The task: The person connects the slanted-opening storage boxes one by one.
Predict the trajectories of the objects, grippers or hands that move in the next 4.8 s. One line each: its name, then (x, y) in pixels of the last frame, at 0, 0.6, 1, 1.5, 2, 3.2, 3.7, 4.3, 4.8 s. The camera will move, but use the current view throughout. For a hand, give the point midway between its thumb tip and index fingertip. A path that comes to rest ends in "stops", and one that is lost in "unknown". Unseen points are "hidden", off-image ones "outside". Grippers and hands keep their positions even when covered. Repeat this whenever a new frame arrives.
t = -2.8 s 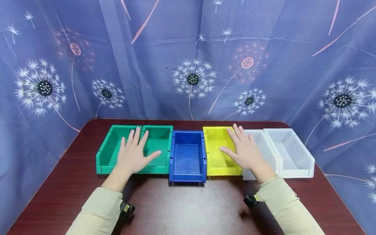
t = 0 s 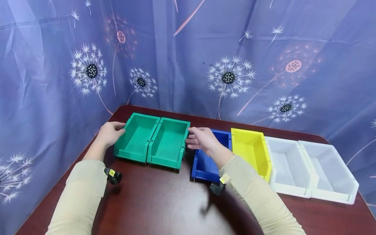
green storage box: (169, 142) (169, 142) (171, 140) (172, 138) (173, 137) (174, 136) (176, 137) hidden hidden
right hand: (191, 129) (187, 134) (190, 131) (190, 131) (191, 128) (167, 124) (159, 126) unknown

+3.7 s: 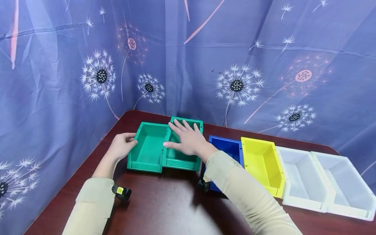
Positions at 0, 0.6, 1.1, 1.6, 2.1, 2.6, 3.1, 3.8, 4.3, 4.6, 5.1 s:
green storage box: (184, 144) hidden hidden hidden (183, 147) (183, 148) (183, 150) stops
left hand: (137, 137) (138, 136) (138, 136) (138, 136) (138, 136) (138, 136) (138, 136) (144, 130) (171, 137) (170, 140) (168, 140)

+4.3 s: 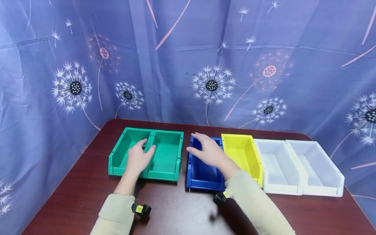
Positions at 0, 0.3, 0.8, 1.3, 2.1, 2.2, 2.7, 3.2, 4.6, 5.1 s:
green storage box: (129, 151) (130, 152) (129, 151) (126, 152) (118, 151) (118, 151) (119, 152) (120, 153) (125, 154) (126, 154)
green storage box: (165, 155) (165, 155) (164, 155) (161, 155) (154, 154) (154, 153) (156, 154) (157, 155) (163, 156) (163, 156)
blue storage box: (206, 163) (206, 163) (206, 163) (198, 160) (191, 158) (191, 158) (194, 151) (193, 151) (196, 150) (197, 150)
left hand: (152, 142) (151, 145) (149, 145) (146, 145) (138, 144) (138, 144) (140, 144) (141, 145) (148, 146) (148, 146)
right hand: (191, 141) (212, 143) (216, 147) (213, 145) (208, 150) (209, 149) (211, 145) (211, 145) (195, 145) (180, 150)

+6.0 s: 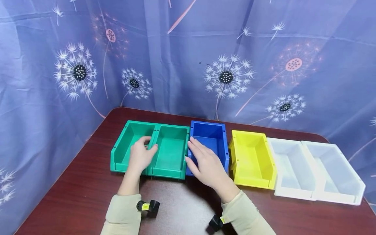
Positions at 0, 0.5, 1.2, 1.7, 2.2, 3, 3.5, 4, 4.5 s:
right hand: (189, 150) (189, 152) (188, 153) (188, 153) (187, 154) (190, 157) (218, 151) (255, 147) (260, 146)

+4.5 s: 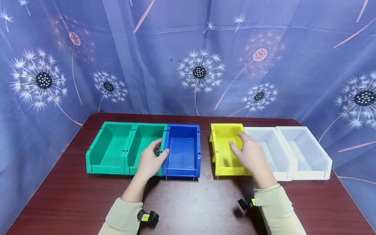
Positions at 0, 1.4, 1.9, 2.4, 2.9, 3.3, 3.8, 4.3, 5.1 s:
green storage box: (109, 148) (100, 144) (102, 146) (105, 148) (106, 148) (107, 149) (108, 150) (108, 150) hidden
green storage box: (147, 149) (137, 145) (141, 147) (143, 148) (144, 149) (144, 148) (146, 149) (146, 150) hidden
blue storage box: (182, 150) (170, 147) (175, 148) (178, 149) (179, 149) (180, 149) (183, 149) (183, 150) hidden
yellow storage box: (230, 149) (215, 149) (217, 143) (219, 142) (219, 143) stops
left hand: (167, 144) (156, 141) (159, 143) (163, 143) (164, 144) stops
right hand: (236, 137) (233, 139) (235, 135) (237, 133) (237, 134) (236, 133) (218, 139) (203, 148) (202, 150)

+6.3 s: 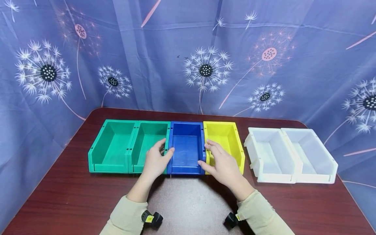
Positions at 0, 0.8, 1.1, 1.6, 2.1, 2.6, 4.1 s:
green storage box: (112, 146) (109, 144) (104, 141) (103, 141) (103, 141) (97, 138) (93, 140)
green storage box: (150, 147) (146, 145) (141, 143) (139, 143) (139, 143) (132, 140) (129, 142)
blue storage box: (186, 148) (181, 147) (174, 144) (173, 144) (173, 144) (166, 142) (164, 144)
yellow storage box: (223, 148) (217, 147) (211, 146) (209, 146) (209, 146) (202, 144) (200, 146)
white storage box: (271, 155) (271, 155) (271, 155) (271, 155) (271, 155) (270, 154) (245, 145)
left hand: (171, 143) (166, 141) (158, 139) (172, 136) (192, 140) (185, 139) (183, 141)
right hand: (204, 154) (213, 149) (230, 142) (261, 134) (281, 137) (278, 137) (265, 142)

